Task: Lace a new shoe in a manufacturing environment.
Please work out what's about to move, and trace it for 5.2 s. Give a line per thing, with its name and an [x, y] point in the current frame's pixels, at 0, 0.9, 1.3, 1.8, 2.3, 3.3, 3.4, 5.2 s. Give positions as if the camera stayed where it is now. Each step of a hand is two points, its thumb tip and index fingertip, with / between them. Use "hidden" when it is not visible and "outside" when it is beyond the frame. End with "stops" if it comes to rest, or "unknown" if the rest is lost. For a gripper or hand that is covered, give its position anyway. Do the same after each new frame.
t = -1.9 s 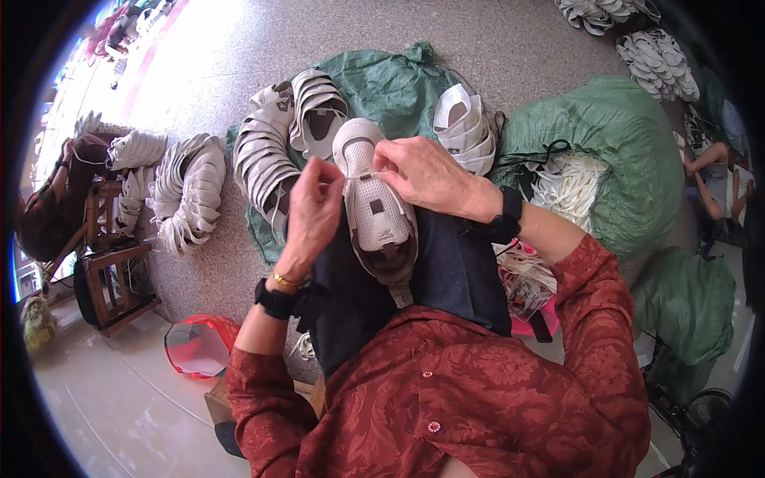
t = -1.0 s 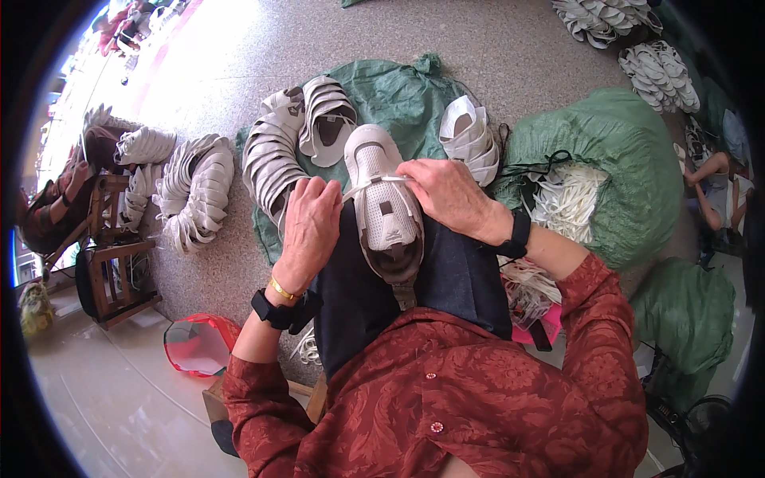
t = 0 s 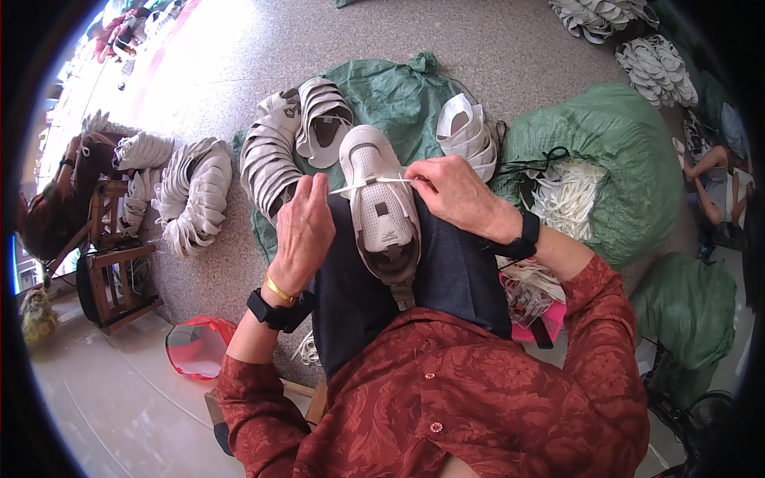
left hand: [320, 197]/[323, 185] [227, 239]/[225, 239] [191, 249]/[189, 250] [187, 261]/[185, 260] [156, 284]/[155, 288] [145, 284]/[143, 286] [144, 285]/[143, 286] [330, 250]/[323, 261]
right hand: [415, 183]/[410, 176] [493, 176]/[495, 172] [549, 176]/[549, 174] [596, 165]/[592, 159] [610, 159]/[605, 147] [650, 182]/[647, 177] [650, 182]/[647, 177] [443, 193]/[434, 193]

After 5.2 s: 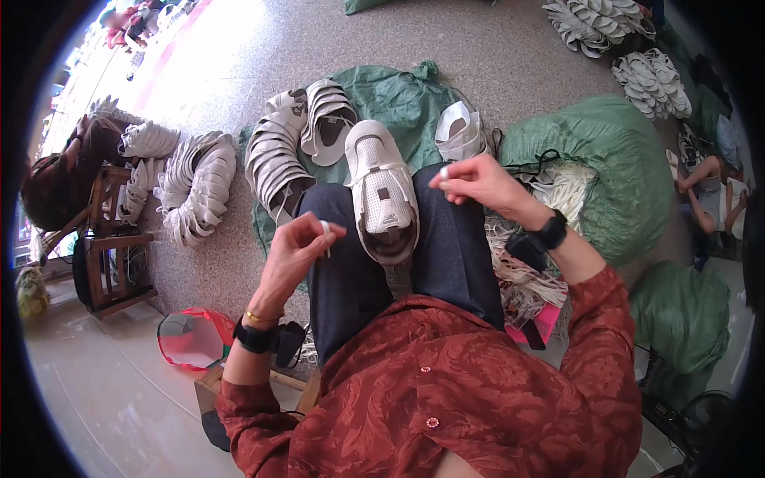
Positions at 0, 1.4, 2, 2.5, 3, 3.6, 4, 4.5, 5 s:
left hand: [333, 232]/[326, 242] [353, 179]/[347, 182] [352, 168]/[349, 175] [356, 173]/[351, 176] [355, 175]/[351, 174] [361, 176]/[352, 176] [362, 175]/[347, 172] [365, 176]/[354, 175] [363, 187]/[358, 174]
right hand: [441, 184]/[433, 185] [396, 160]/[392, 154] [395, 164]/[399, 157] [394, 165]/[402, 160] [396, 165]/[400, 160] [395, 164]/[400, 161] [395, 180]/[401, 162] [402, 172]/[402, 161] [402, 175]/[400, 168]

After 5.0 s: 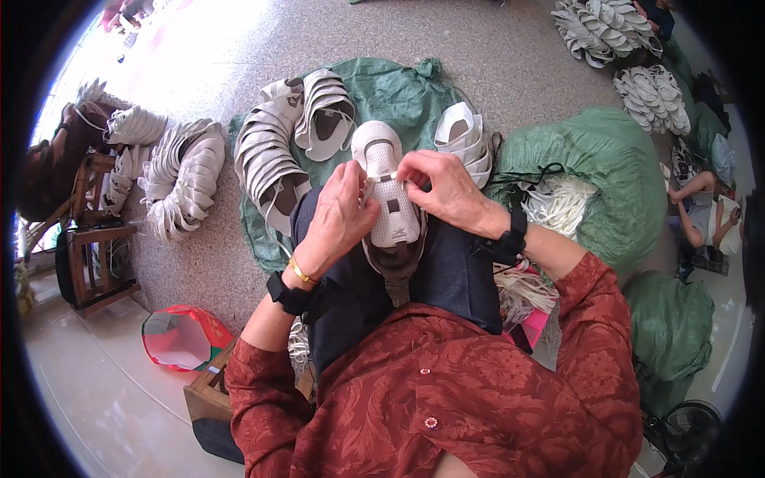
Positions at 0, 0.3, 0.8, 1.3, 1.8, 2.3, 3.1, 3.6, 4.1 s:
white flat shoelace: [385, 178] [383, 178] [376, 183] [372, 186] [376, 184] [412, 192] [401, 169] [404, 172] [390, 178]
left hand: [366, 193]/[362, 179] [367, 196]/[365, 181] [367, 195]/[362, 181] [366, 195]/[363, 183] [365, 194]/[362, 182] [403, 204]/[401, 188] [398, 170]/[399, 169] [401, 170]/[395, 171] [382, 194]/[368, 167]
right hand: [409, 183]/[407, 175] [409, 187]/[405, 181] [383, 190]/[391, 179] [382, 187]/[388, 183] [385, 191]/[393, 186] [427, 200]/[437, 199] [409, 159]/[409, 148] [408, 167]/[401, 147] [418, 145]/[415, 147]

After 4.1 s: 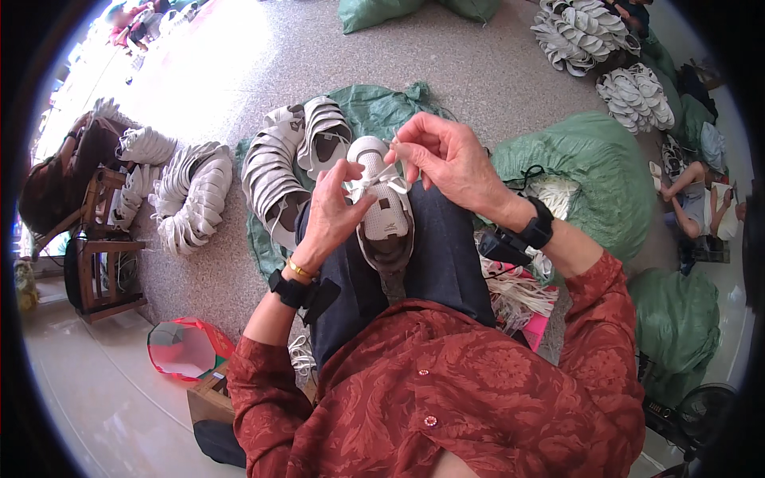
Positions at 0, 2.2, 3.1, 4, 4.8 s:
white flat shoelace: [379, 179] [396, 185] [375, 191] stops
left hand: [374, 198]/[361, 174] [388, 204]/[371, 187] [231, 244]/[226, 256] [363, 187]/[358, 183] [359, 186]/[355, 187]

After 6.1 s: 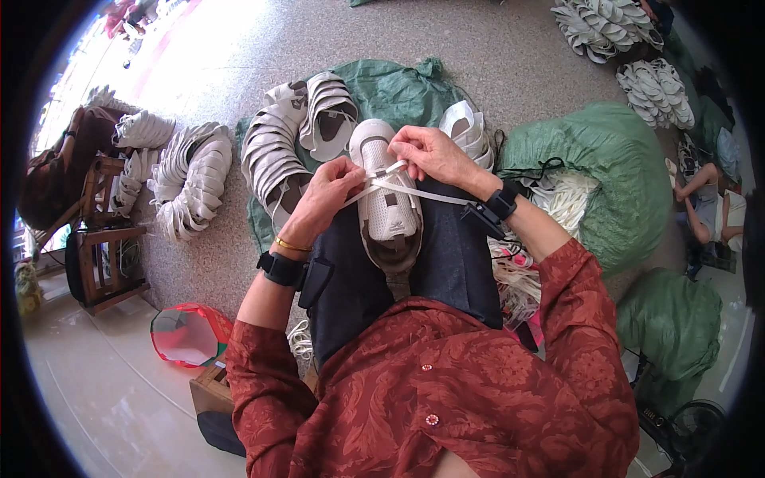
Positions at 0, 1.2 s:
left hand: [366, 169]/[362, 178] [370, 184]/[361, 181]
right hand: [392, 146]/[391, 154] [451, 200]/[456, 202]

